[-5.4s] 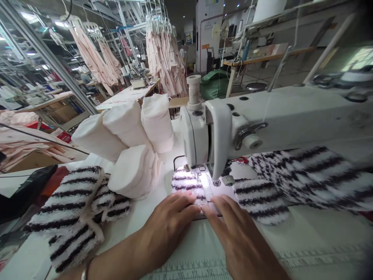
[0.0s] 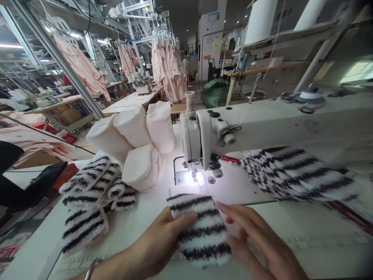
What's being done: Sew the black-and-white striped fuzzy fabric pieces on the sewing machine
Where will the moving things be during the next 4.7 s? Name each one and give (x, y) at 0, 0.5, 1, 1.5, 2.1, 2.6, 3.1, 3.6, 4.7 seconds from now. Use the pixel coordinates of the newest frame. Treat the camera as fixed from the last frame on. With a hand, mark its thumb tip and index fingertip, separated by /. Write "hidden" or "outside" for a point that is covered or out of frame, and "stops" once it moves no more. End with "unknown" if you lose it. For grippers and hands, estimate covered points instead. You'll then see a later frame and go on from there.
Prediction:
black-and-white striped fuzzy piece: (200, 229) (189, 217) (191, 229) (192, 224) (191, 203) (190, 204) (191, 202) (188, 196) (187, 182)
left hand: (203, 214)/(206, 212) (187, 199)/(186, 190) (188, 198)/(185, 201) (187, 193)/(183, 187) (182, 197)/(196, 184) (182, 198)/(192, 191) (181, 209)/(182, 212) (188, 214)/(198, 214) (184, 185)/(190, 182)
right hand: (221, 228)/(211, 199) (202, 212)/(194, 200) (209, 228)/(196, 210) (214, 223)/(202, 206) (209, 203)/(195, 189) (215, 203)/(194, 191) (215, 203)/(201, 207) (209, 242)/(195, 222) (212, 192)/(198, 190)

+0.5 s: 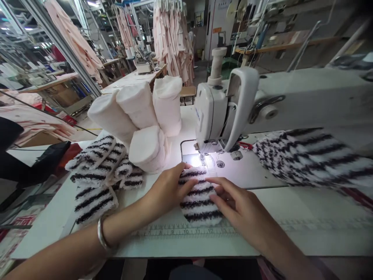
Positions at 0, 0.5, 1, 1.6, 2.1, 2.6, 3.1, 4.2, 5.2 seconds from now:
black-and-white striped fuzzy piece: (199, 198) (201, 209) (203, 204) (201, 185) (200, 185) (200, 184) (198, 178) (196, 164) (190, 173)
left hand: (197, 181)/(195, 173) (197, 179)/(193, 182) (196, 175)/(192, 169) (191, 179)/(207, 167) (191, 179)/(203, 173) (190, 190)/(192, 193) (199, 195)/(208, 195) (193, 168)/(199, 165) (186, 170)/(197, 169)
right hand: (212, 194)/(204, 182) (219, 209)/(206, 191) (225, 204)/(212, 188) (221, 185)/(204, 171) (225, 186)/(204, 173) (225, 186)/(210, 189) (220, 220)/(204, 202) (222, 175)/(207, 173) (216, 191)/(197, 172)

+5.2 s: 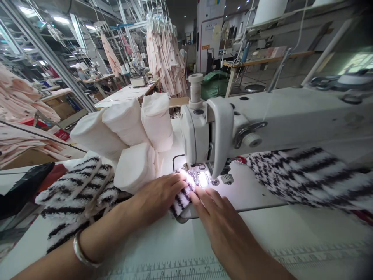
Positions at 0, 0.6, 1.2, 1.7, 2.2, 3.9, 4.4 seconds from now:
black-and-white striped fuzzy piece: (182, 196) (191, 193) (187, 188) (181, 175) (176, 166) (183, 279) outside
white lining piece: hidden hidden hidden hidden hidden (203, 270) (194, 276)
left hand: (177, 193)/(189, 191) (190, 206)/(199, 199) (190, 216)/(200, 211) (188, 196)/(199, 191) (182, 185)/(187, 182) outside (167, 277)/(186, 255)
right hand: (211, 216)/(190, 194) (230, 202)/(198, 190) (237, 232)/(206, 206) (218, 202)/(200, 192) (236, 219)/(207, 195) (189, 233)/(194, 256) (169, 213)/(179, 232)

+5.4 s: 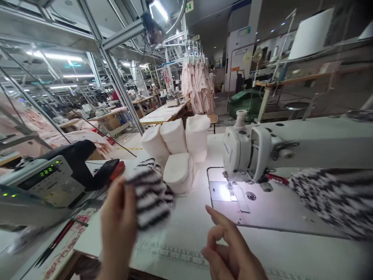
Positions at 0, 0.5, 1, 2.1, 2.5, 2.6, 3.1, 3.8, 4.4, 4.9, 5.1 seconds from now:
black-and-white striped fuzzy piece: (149, 198) hidden hidden (137, 167) stops
black-and-white striped fuzzy piece: hidden hidden outside (232, 220) (235, 227) (234, 230) (232, 230) (233, 229) (234, 215) (233, 214) (229, 210)
white lining piece: (177, 166) (177, 166) (210, 178) (252, 250) hidden hidden hidden hidden hidden hidden hidden
left hand: (144, 183)/(146, 177) (171, 163)/(172, 163) (197, 172)/(194, 179) (228, 204)/(228, 201) (228, 209)/(229, 198) (229, 210)/(229, 200) (223, 198)/(221, 199) (224, 197)/(222, 195) (222, 207)/(237, 198) (223, 203)/(235, 199) (220, 212)/(224, 215)

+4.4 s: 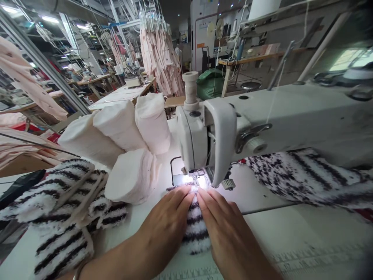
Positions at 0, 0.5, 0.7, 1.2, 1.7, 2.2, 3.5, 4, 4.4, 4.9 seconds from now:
black-and-white striped fuzzy piece: (195, 221) (194, 219) (190, 214) (191, 217) (189, 204) (184, 187) (185, 203) (188, 202) (189, 197) (189, 195)
left hand: (183, 212)/(199, 196) (183, 209)/(196, 201) (180, 222)/(184, 224) (182, 226)/(187, 226) (191, 228)/(199, 229) (181, 200)/(192, 198) (179, 196)/(190, 191) (181, 206)/(193, 196) (187, 213)/(197, 207) (186, 223)/(196, 220)
right hand: (220, 220)/(199, 200) (216, 212)/(197, 194) (221, 211)/(201, 213) (225, 225)/(200, 219) (211, 259)/(195, 233) (211, 223)/(189, 204) (217, 218)/(194, 195) (221, 208)/(197, 197) (234, 214)/(203, 199) (230, 244)/(199, 217)

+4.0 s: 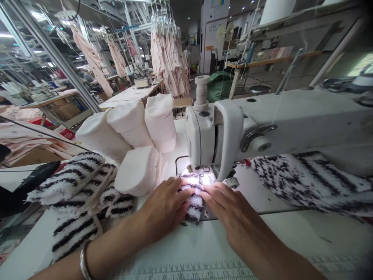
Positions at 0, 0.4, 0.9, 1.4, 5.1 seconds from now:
black-and-white striped fuzzy piece: (191, 198) (191, 193) (189, 191) (187, 183) (80, 161)
left hand: (184, 202)/(196, 194) (190, 208)/(200, 204) (188, 218)/(198, 216) (194, 207)/(204, 204) (15, 166)/(13, 145)
right hand: (223, 207)/(200, 194) (236, 213)/(206, 197) (231, 242)/(201, 214) (226, 216)/(203, 202) unknown

